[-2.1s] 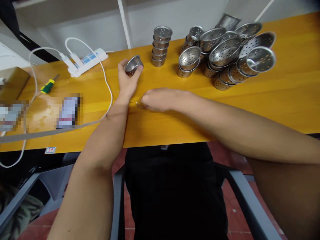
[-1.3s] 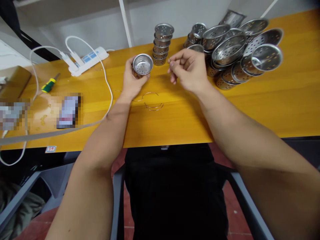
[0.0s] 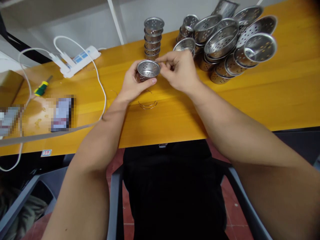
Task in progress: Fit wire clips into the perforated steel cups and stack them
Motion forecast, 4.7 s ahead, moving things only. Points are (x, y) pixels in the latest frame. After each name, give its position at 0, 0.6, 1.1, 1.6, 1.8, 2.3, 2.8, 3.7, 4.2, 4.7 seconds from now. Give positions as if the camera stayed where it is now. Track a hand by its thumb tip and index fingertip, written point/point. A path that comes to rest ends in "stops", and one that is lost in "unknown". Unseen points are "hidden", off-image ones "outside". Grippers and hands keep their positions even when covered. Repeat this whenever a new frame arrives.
thin curved wire clip: (158, 63) (157, 66) (157, 66) (157, 67) (156, 69) (150, 73) (151, 73) (146, 71) (146, 71) hidden
left hand: (155, 82)/(148, 64) (156, 83)/(151, 66) (154, 85)/(149, 65) (156, 88)/(150, 64) (160, 88)/(151, 66) (157, 83)/(153, 75) (161, 86)/(153, 72) (155, 80)/(146, 67) (153, 79)/(145, 68) (158, 87)/(147, 64)
right hand: (152, 67)/(150, 65) (151, 68)/(150, 66) (148, 68)/(151, 69) (149, 69)/(153, 67) (146, 66)/(153, 71) (145, 76)/(157, 72) (142, 78)/(158, 72) (143, 74)/(150, 68) (142, 82)/(149, 75) (143, 82)/(146, 78)

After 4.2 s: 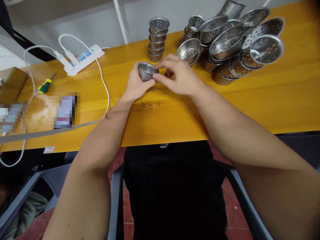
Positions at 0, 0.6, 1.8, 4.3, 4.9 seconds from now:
small perforated steel cup: (146, 71) (151, 71) (180, 61) stops
small perforated steel cup: hidden hidden hidden (155, 67) (152, 76)
small perforated steel cup: (159, 25) (159, 25) (159, 25) (162, 60) (158, 69)
stack of small steel cups: (157, 48) (157, 48) (157, 48) hidden (129, 48)
left hand: (156, 79)/(148, 67) (161, 87)/(151, 64) (156, 85)/(154, 70) unknown
right hand: (146, 81)/(153, 74) (146, 81)/(150, 78) (175, 67)/(176, 68) (148, 72)/(159, 72) (149, 75)/(163, 79)

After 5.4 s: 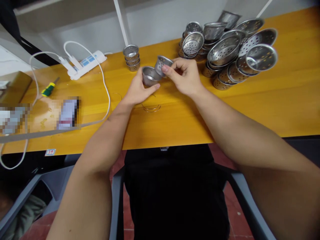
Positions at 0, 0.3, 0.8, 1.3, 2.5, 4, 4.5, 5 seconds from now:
small perforated steel cup: (150, 77) (136, 69) (133, 69) (135, 70) (141, 72) (153, 75) (153, 77) (156, 79)
small perforated steel cup: (163, 66) (162, 78) (163, 81) (163, 81) (163, 81) (163, 81) hidden hidden
thin curved wire clip: (146, 96) (146, 96) (146, 96) (156, 101) (157, 95) (166, 67) (164, 71) (165, 74)
thin curved wire clip: (152, 109) (152, 109) (152, 109) (151, 105) (159, 108) stops
left hand: (160, 83)/(150, 71) (149, 72)/(135, 66) (146, 69)/(131, 66) (147, 70)/(134, 68) (154, 73)/(141, 67) (158, 89)/(150, 66) (160, 92)/(155, 70) (163, 94)/(158, 71)
right hand: (157, 67)/(161, 78) (158, 85)/(161, 86) (147, 111)/(140, 92) (164, 102)/(162, 106) (161, 98)/(159, 99) (155, 67)/(164, 70) (153, 75)/(163, 76) (155, 77)/(166, 77)

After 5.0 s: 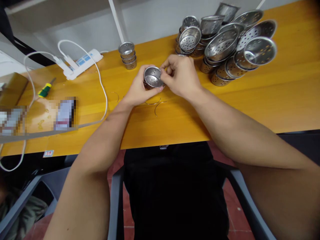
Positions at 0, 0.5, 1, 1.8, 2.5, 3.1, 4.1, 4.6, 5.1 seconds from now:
thin curved wire clip: (161, 71) (161, 72) (158, 75) (153, 79) stops
left hand: (160, 92)/(155, 69) (164, 91)/(156, 69) (165, 96)/(157, 73) (158, 89)/(154, 79) (161, 90)/(151, 79) (161, 90)/(152, 78) (162, 89)/(153, 74) stops
right hand: (151, 75)/(163, 75) (150, 76)/(161, 75) (150, 77)/(157, 75) (150, 83)/(158, 78) (146, 83)/(159, 80) (147, 82)/(159, 80) (144, 81)/(157, 79) (145, 81)/(158, 79) (152, 81)/(158, 79)

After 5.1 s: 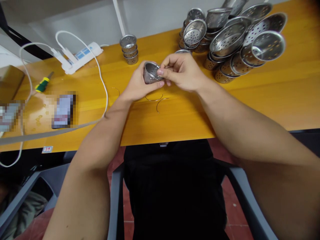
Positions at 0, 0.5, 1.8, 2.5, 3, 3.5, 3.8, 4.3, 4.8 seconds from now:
small perforated steel cup: (151, 73) (151, 73) (153, 55) (153, 56) (154, 55) (152, 54) (153, 53) (154, 52) (147, 60)
left hand: (167, 84)/(156, 68) (165, 83)/(155, 69) (159, 84)/(154, 34) (158, 82)/(151, 35) (162, 81)/(154, 34) (161, 80)/(152, 33) (152, 86)/(150, 31) (148, 94)/(150, 33) (157, 78)/(145, 44)
right hand: (155, 75)/(161, 74) (155, 79)/(160, 76) (153, 77)/(157, 73) (153, 74)/(158, 72) (155, 72)/(159, 73) (154, 75)/(157, 73) (158, 70)/(159, 72) (157, 71)/(160, 73) (153, 73)/(151, 62)

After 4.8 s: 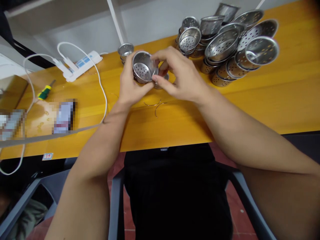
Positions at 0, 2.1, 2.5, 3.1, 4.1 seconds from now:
small perforated steel cup: (144, 67) (157, 68) (182, 49) (180, 59) (180, 59)
small perforated steel cup: (157, 82) (157, 82) (157, 82) (157, 82) (143, 72)
left hand: (155, 85)/(141, 53) (162, 80)/(152, 55) (159, 80)/(153, 67) (158, 85)/(153, 71) (154, 83)/(147, 81)
right hand: (149, 81)/(148, 70) (153, 71)/(154, 49) (164, 64)/(163, 59) (171, 63)/(175, 53) (157, 100)/(156, 95)

